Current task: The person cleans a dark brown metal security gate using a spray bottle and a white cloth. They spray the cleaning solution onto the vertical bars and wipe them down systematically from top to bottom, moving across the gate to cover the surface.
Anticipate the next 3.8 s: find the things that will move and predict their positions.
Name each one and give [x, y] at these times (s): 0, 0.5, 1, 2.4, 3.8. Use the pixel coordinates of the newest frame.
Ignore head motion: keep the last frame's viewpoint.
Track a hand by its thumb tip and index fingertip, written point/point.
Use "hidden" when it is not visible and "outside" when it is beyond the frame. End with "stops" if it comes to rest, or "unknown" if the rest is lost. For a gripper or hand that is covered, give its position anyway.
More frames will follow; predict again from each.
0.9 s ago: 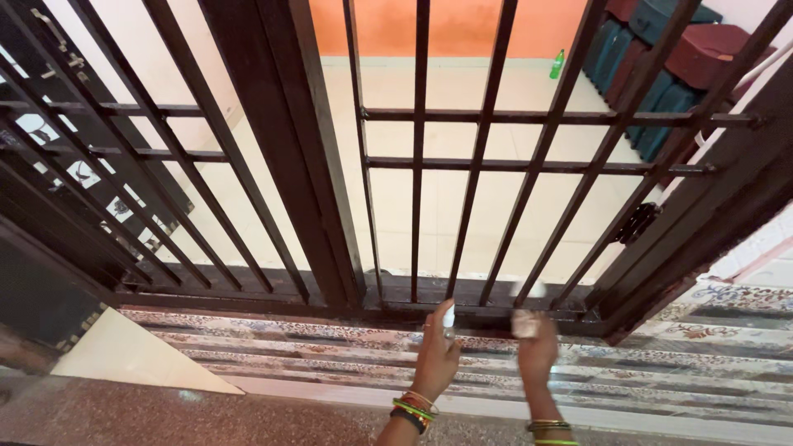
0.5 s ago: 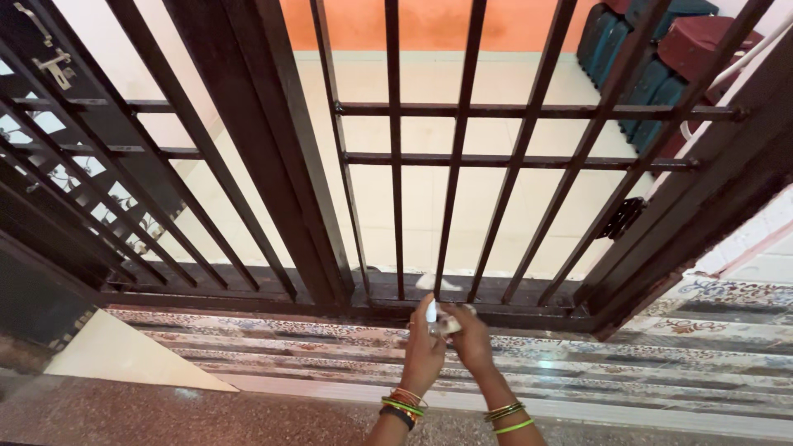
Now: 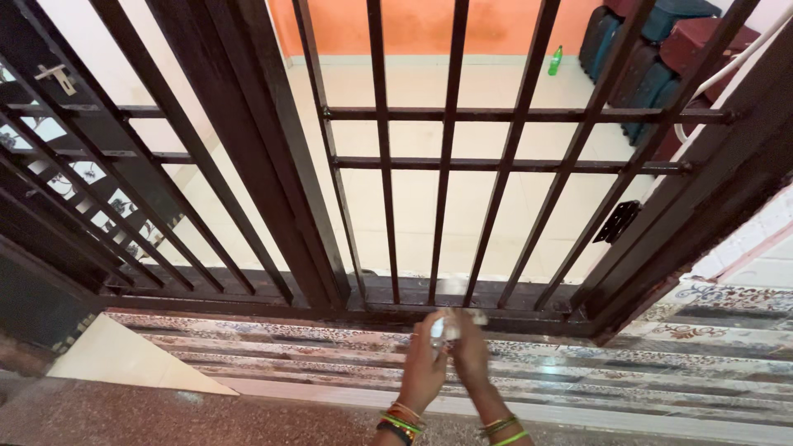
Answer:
small white spray bottle: [437, 332] [434, 330] [425, 339] [349, 322] [293, 327]
white cleaning cloth: [456, 321] [538, 330] [527, 327] [482, 319] [323, 304]
left hand: [446, 350]/[441, 309] [441, 351]/[435, 310] [429, 357]/[427, 319] [357, 338]/[349, 302] [304, 343]/[290, 307]
right hand: [459, 329]/[461, 306] [517, 334]/[530, 326] [529, 330]/[529, 332] [464, 320]/[480, 312] [334, 313]/[332, 296]

